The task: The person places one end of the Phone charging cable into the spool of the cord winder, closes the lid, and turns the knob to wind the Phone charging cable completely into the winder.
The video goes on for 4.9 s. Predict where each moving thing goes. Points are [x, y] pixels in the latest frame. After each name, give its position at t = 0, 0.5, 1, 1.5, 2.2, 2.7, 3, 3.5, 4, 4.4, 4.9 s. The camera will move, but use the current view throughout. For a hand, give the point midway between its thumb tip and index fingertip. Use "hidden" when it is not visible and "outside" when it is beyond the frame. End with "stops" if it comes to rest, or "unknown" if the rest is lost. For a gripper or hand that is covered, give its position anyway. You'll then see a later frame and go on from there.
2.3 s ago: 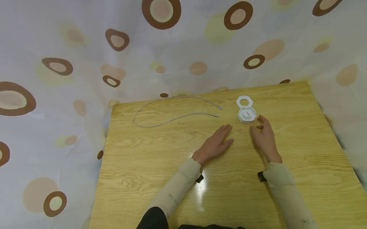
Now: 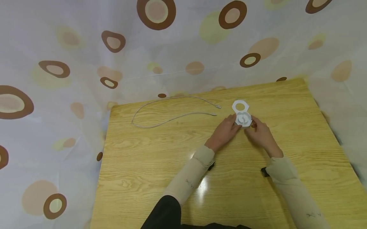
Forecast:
white hexagonal cord winder: [243, 118] [239, 126] [233, 133] [227, 138] [223, 140] stops
left hand: [241, 120] [238, 129] [232, 135] [227, 140] [222, 142] [221, 144] [220, 142] [221, 141] [220, 141] [219, 140] [222, 140]
right hand: [250, 121] [245, 129] [239, 137] [234, 142] [230, 143] stops

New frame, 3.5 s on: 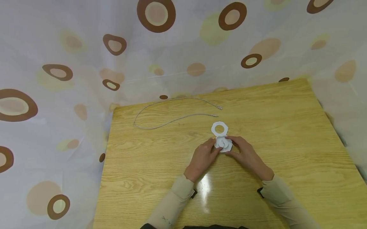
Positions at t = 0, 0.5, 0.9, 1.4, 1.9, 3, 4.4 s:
left hand: [222, 143] [221, 143] [220, 141] [223, 141] [224, 142] [217, 136] [208, 118]
right hand: [228, 144] [229, 145] [229, 146] [229, 143] [229, 144] [230, 144] [227, 121]

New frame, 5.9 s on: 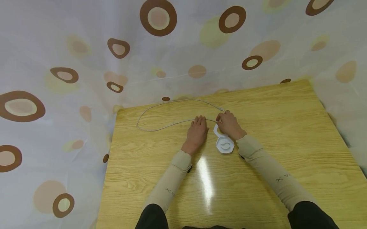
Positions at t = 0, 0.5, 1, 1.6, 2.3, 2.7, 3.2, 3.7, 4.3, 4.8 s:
gray phone charging cable: [144, 113] [145, 112] [144, 113] [144, 114] [144, 117] [145, 119] [146, 120] stops
left hand: [209, 122] [209, 122] [209, 124] [211, 129] [213, 133] [213, 135] [216, 141] stops
right hand: [220, 121] [219, 120] [220, 123] [220, 127] [220, 132] [224, 136] [228, 142] stops

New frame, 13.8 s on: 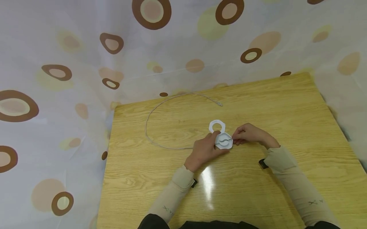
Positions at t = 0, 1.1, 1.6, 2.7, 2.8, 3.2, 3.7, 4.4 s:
left hand: [227, 141] [222, 139] [217, 129] [215, 124] [214, 125] [214, 129] [215, 134] [215, 136]
right hand: [234, 138] [235, 136] [235, 127] [232, 123] [233, 124] [234, 128] [234, 133] [234, 136]

